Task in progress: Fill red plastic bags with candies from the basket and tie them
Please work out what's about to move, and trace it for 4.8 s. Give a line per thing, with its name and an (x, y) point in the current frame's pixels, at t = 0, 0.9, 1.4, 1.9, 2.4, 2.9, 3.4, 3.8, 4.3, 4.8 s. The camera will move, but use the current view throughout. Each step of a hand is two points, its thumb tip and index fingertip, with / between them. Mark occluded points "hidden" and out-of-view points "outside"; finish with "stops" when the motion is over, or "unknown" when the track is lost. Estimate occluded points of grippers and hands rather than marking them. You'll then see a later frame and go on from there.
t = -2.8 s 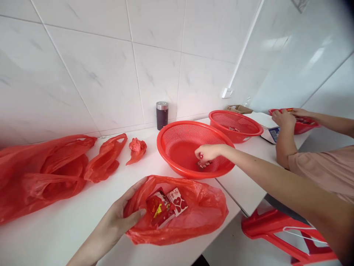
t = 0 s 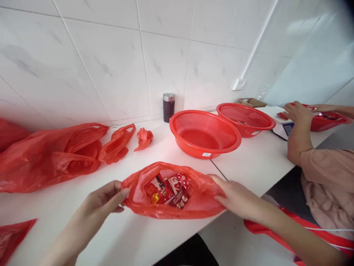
red plastic candy bag: (173, 192) (135, 203) (143, 168) (151, 155) (146, 189) (154, 202) (143, 196) (159, 183) (155, 196) (155, 176)
right hand: (217, 193)/(207, 175) (189, 171)/(185, 177) (194, 76)/(195, 83) (206, 96)/(199, 87) (196, 115)/(189, 118) (132, 118)/(132, 108) (144, 162)/(153, 159) (150, 143)/(139, 142) (162, 144)/(164, 146) (194, 161)/(190, 159)

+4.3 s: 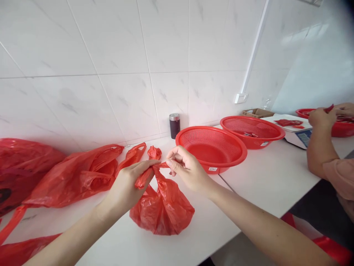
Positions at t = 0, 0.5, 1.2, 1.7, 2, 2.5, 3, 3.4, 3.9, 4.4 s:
red plastic candy bag: (163, 207) (164, 191) (170, 193) (170, 189) (169, 195) (171, 200) (171, 205) (169, 202) (168, 204) (164, 200)
left hand: (153, 173)/(160, 162) (139, 178)/(139, 187) (157, 172)/(158, 175) (161, 172)/(157, 172) (160, 173)/(158, 174) (159, 170)/(163, 173) (170, 187)/(171, 186) (165, 178)/(168, 177) (164, 175)/(161, 175) (151, 168)/(148, 167)
right hand: (167, 161)/(169, 163) (198, 176)/(196, 174) (188, 186)/(185, 184) (186, 183)/(183, 181) (188, 193)/(183, 191) (189, 196)/(179, 187) (182, 191)/(182, 190) (183, 193)/(181, 193) (182, 194)/(181, 196) (183, 196)/(183, 198)

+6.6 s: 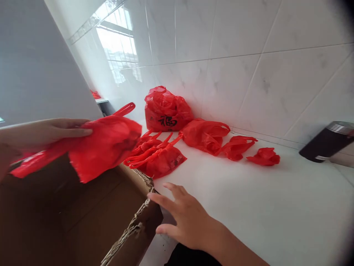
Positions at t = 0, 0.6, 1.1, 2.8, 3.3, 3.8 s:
tied red candy bag: (165, 161) (165, 161) (165, 161) hidden (101, 184) (101, 182)
right hand: (161, 230)/(154, 196) (145, 228)/(151, 207) (155, 209)/(150, 202) (152, 213)/(150, 204) (156, 205)/(151, 197) (148, 212)/(149, 202)

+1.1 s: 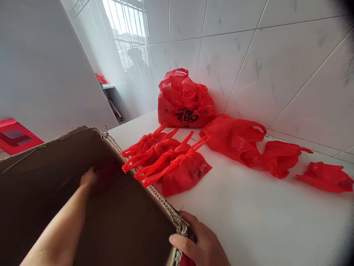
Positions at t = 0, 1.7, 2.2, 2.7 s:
tied red candy bag: (184, 171) hidden (107, 182) (106, 181)
right hand: (179, 245)/(171, 232) (176, 253)/(172, 236) (179, 238)/(172, 224) (170, 250)/(169, 231)

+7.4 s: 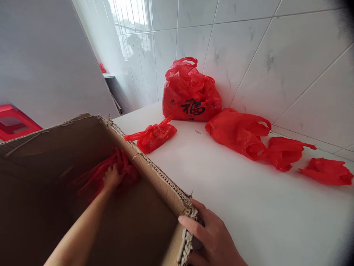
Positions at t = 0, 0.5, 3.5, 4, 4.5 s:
left hand: (124, 169)/(119, 165) (114, 144)/(110, 140) unknown
right hand: (182, 249)/(180, 219) (182, 256)/(181, 219) (180, 254)/(180, 219) (189, 257)/(183, 219) outside

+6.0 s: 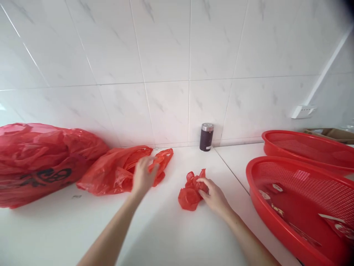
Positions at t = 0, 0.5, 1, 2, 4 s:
small crumpled red bag: (191, 192) (193, 189) (190, 190) (188, 190) (188, 207)
limp empty red bag: (160, 166) (185, 158) stops
large red bag holding spare bags: (113, 171) (135, 175) (146, 158) hidden (166, 159)
left hand: (157, 166)/(156, 160) (127, 159)/(127, 163) (137, 136)/(139, 138) unknown
right hand: (201, 191)/(196, 182) (202, 190)/(197, 182) (202, 190)/(196, 182) (202, 190)/(196, 182) (199, 194)/(197, 191)

